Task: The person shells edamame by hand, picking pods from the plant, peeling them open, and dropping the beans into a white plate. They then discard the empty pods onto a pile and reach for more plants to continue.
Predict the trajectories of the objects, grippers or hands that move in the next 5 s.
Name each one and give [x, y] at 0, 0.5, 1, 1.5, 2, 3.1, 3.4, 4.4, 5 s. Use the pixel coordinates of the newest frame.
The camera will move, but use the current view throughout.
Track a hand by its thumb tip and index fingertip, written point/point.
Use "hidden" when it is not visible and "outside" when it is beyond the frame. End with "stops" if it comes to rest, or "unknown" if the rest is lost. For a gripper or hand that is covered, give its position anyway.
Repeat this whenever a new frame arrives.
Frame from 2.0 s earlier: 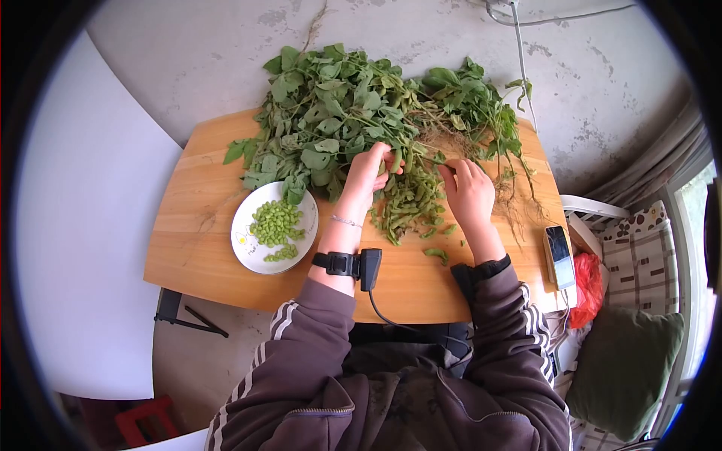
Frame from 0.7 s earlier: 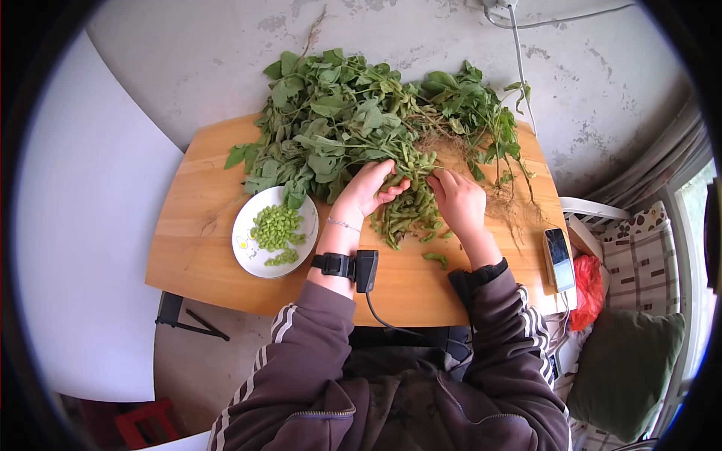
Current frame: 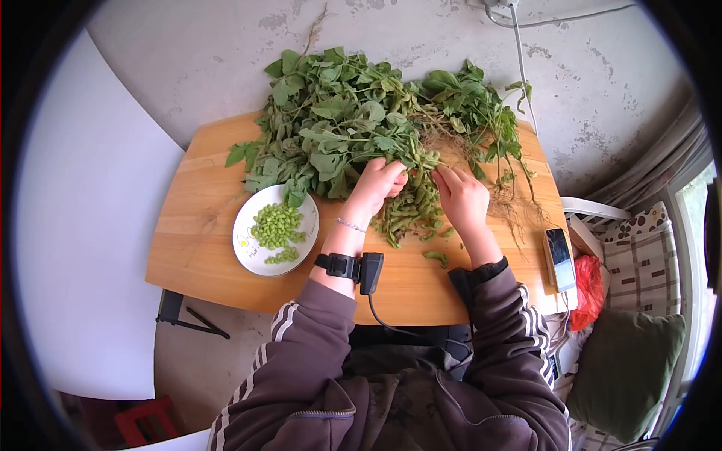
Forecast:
leafy edamame plant: [378, 144] [377, 144] [378, 144] [377, 143] [378, 139] [373, 139] [374, 138] [406, 124] [380, 133]
left hand: [405, 162]/[400, 173] [406, 162]/[403, 173] [408, 166]/[412, 171] [407, 159]/[415, 170] [407, 157]/[415, 166] [400, 154]/[403, 172] [397, 152]/[398, 170] [417, 162]/[421, 178] [431, 167]/[417, 167]
right hand: [436, 173]/[441, 173] [439, 172]/[443, 172] [439, 172]/[444, 172] [439, 171]/[444, 170] [443, 171]/[447, 169] [438, 172]/[443, 172] [436, 172]/[442, 172] [462, 161]/[465, 161] [441, 170]/[443, 163]

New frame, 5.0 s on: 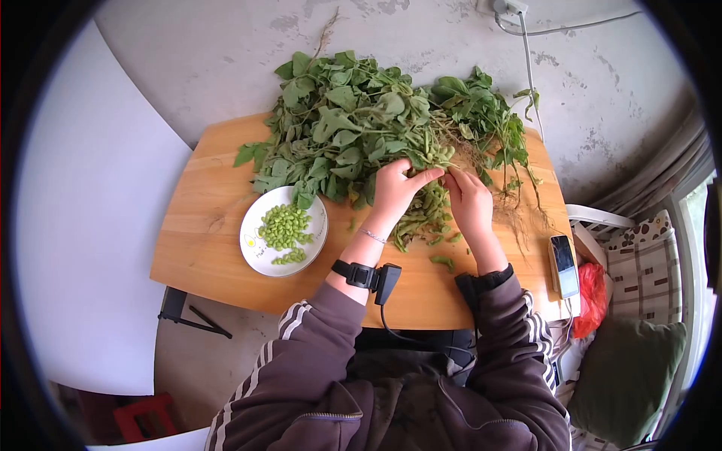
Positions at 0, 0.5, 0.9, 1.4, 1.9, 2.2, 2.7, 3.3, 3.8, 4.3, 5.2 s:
leafy edamame plant: [390, 138] [394, 138] [392, 140] [397, 143] [395, 142] [395, 147] [398, 153] [402, 150] [425, 124] [416, 117] [408, 125]
handful of edamame pods: [415, 184] [415, 185] [414, 186] hidden hidden hidden hidden hidden [396, 176] [402, 174] hidden
left hand: [439, 172]/[426, 172] [429, 174]/[431, 182] [426, 171]/[434, 183] [432, 169]/[433, 192] [433, 169]/[436, 192] [432, 174]/[437, 190] [432, 178]/[428, 187] [442, 189]/[430, 197] [399, 152]/[407, 159] [405, 147]/[408, 161] [414, 152]/[417, 154]
right hand: [449, 176]/[451, 169] [448, 178]/[451, 172] [447, 179]/[450, 176] [446, 177]/[452, 183] [449, 175]/[455, 178] [447, 176]/[453, 179] [441, 184]/[455, 192] [446, 178]/[459, 191] [460, 170]/[468, 171] [465, 160]/[466, 173] [457, 166]/[453, 179]

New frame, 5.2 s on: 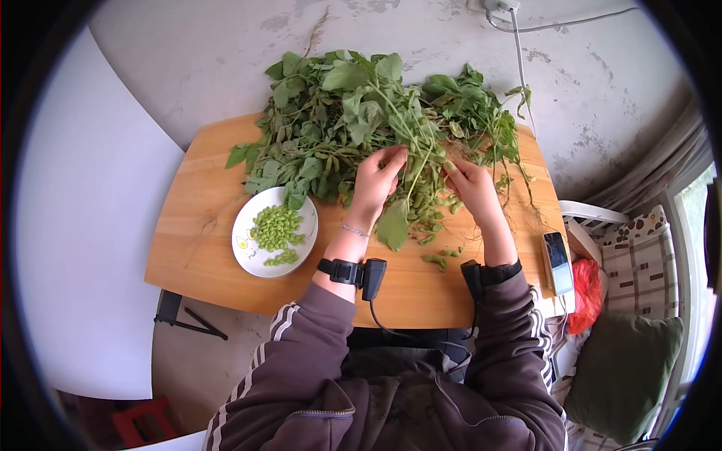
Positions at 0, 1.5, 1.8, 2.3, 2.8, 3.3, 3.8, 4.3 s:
leafy edamame plant: [397, 124] [388, 151] [387, 160] [456, 94] [374, 111] [375, 109] [357, 137] [357, 137]
handful of edamame pods: hidden hidden hidden hidden hidden hidden [382, 166] [400, 203]
left hand: [404, 151]/[407, 152] [407, 175]/[414, 177] [403, 180]/[409, 177] [375, 138]/[379, 147] [366, 138]/[373, 149] [392, 120]/[397, 134] [377, 140]/[389, 153] [403, 174]/[415, 190]
right hand: [447, 164]/[443, 177] [447, 176]/[450, 175] [452, 175]/[455, 174] [491, 146]/[489, 130] [431, 133]/[430, 118] [486, 155]/[486, 146] [430, 178]/[429, 169] [417, 192]/[413, 189]

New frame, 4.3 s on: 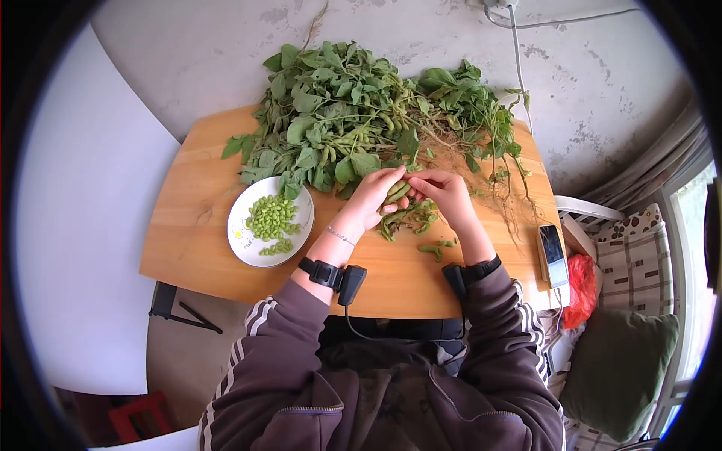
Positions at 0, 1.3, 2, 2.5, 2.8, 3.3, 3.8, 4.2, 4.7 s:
handful of edamame pods: [396, 192] [408, 202] [407, 196] [393, 183] [392, 181] [401, 189] [395, 184] [396, 182] [404, 193]
single green edamame pod: hidden [417, 186] [421, 189] [422, 183] [422, 181] [420, 185] [423, 177] [426, 174] [424, 183]
left hand: [399, 163]/[411, 180] [409, 169]/[414, 190] [436, 205]/[424, 194] [415, 181]/[413, 182] [413, 180]/[416, 179] [415, 187]/[413, 180] [416, 181]/[416, 174] [418, 182]/[415, 175] [417, 190]/[419, 181]
right hand: [414, 181]/[409, 178] [422, 187]/[422, 192] [430, 189]/[428, 184] [431, 184]/[429, 181] [430, 187]/[429, 182] [425, 191]/[426, 183] [427, 185]/[434, 176] [432, 178]/[435, 175] [429, 179]/[427, 181]

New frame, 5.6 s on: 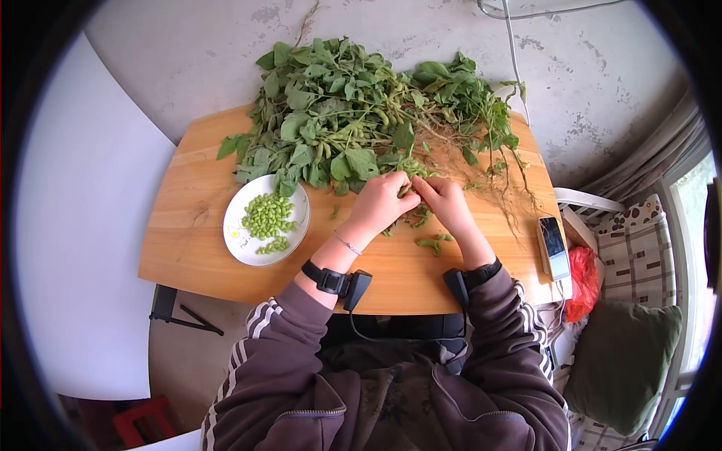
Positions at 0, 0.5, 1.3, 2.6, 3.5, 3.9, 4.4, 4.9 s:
handful of edamame pods: [403, 191] hidden hidden [389, 178] stops
left hand: [415, 193]/[403, 188] [415, 197]/[405, 194] [412, 186]/[409, 204] [411, 177]/[412, 176] [410, 177]/[411, 175] [408, 180]/[402, 183] [408, 180]/[405, 183] [408, 183]/[399, 185]
right hand: [415, 181]/[420, 195] [417, 184]/[422, 198] [419, 187]/[424, 197] [420, 182]/[423, 177] [418, 185]/[425, 181] [411, 191]/[418, 186] stops

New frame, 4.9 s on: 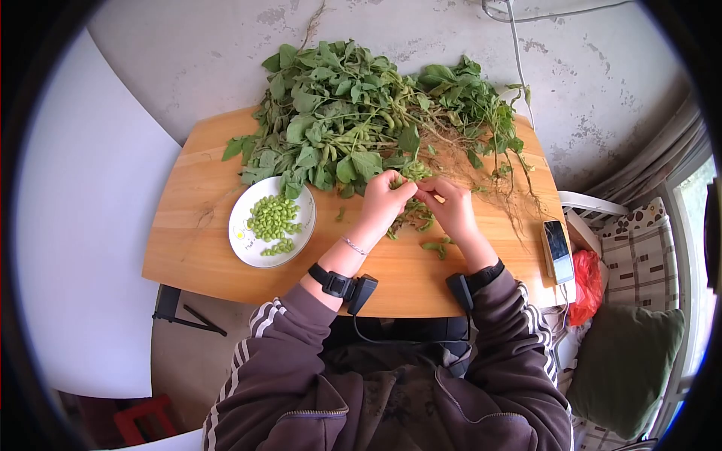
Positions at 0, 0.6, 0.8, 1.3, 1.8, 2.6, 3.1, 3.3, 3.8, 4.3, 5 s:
single green edamame pod: [417, 188] [420, 180] [424, 177] [419, 183] [421, 184] [427, 177] [424, 179] [421, 174] [416, 173] [418, 176] [411, 167]
left hand: [413, 186]/[405, 188] [417, 180]/[415, 184] [419, 179]/[420, 180] [416, 185]/[411, 184] [418, 188]/[408, 189] [420, 183]/[420, 183] [414, 180]/[419, 183] [418, 180]/[418, 182] [414, 179]/[411, 176] [415, 183]/[417, 180] [409, 174]/[407, 171]
right hand: [417, 192]/[422, 186] [422, 185]/[428, 179] [428, 183]/[432, 175] [423, 190]/[426, 181] [422, 190]/[423, 184] [437, 179]/[432, 177] [434, 178]/[428, 177] [435, 176]/[433, 173] [443, 174]/[450, 151] [427, 184]/[425, 182] [445, 166]/[435, 172]

